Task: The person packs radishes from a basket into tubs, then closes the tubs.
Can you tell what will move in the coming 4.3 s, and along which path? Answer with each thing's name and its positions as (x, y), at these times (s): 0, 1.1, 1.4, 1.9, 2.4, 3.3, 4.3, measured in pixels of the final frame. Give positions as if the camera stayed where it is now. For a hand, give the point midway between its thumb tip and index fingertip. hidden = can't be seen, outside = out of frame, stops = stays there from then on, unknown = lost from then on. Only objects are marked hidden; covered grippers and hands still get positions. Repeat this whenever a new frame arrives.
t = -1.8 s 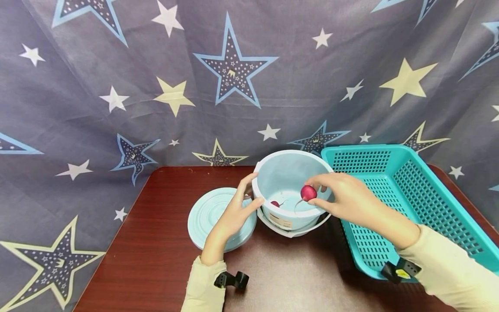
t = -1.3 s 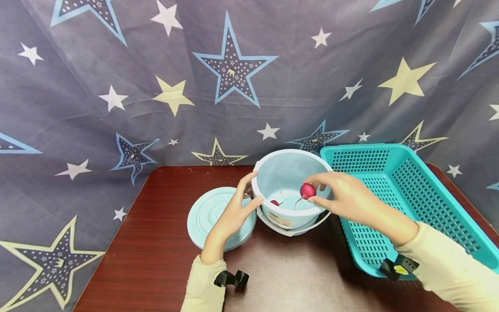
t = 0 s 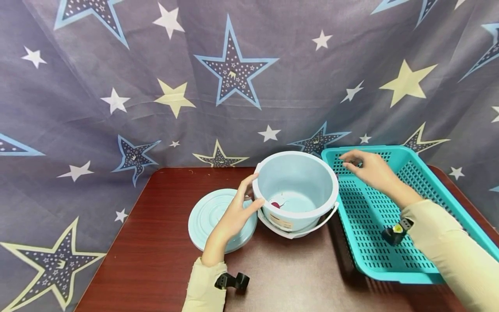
small red radish: hidden hidden hidden (339, 176) (343, 179) (351, 180) (330, 181)
right hand: (335, 161) (327, 174) (326, 176) (330, 177) (335, 180) (342, 182) (322, 183)

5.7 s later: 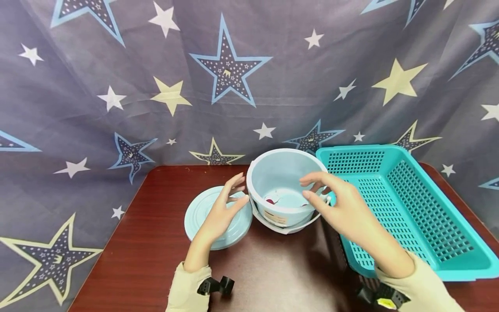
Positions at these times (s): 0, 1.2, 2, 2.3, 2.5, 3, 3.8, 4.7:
round pale blue lid: (218, 216) (218, 216) (218, 217) (218, 216) (218, 217) (216, 217) (204, 213) (191, 200)
left hand: (241, 185) (192, 195) (190, 201) (186, 202) (187, 202) (186, 204) (167, 199) (146, 189)
right hand: (296, 188) (223, 220) (235, 224) (235, 225) (235, 225) (233, 227) (227, 226) (220, 222)

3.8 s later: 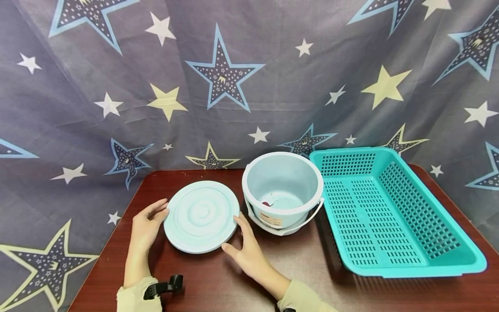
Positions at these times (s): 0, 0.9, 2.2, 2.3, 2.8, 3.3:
round pale blue lid: (201, 216) (189, 202) (249, 178) (253, 178) (269, 177) (282, 179)
left hand: (164, 203) (143, 193) (207, 191) (213, 193) (234, 194) (246, 188)
right hand: (224, 229) (217, 224) (286, 176) (291, 174) (305, 170) (310, 177)

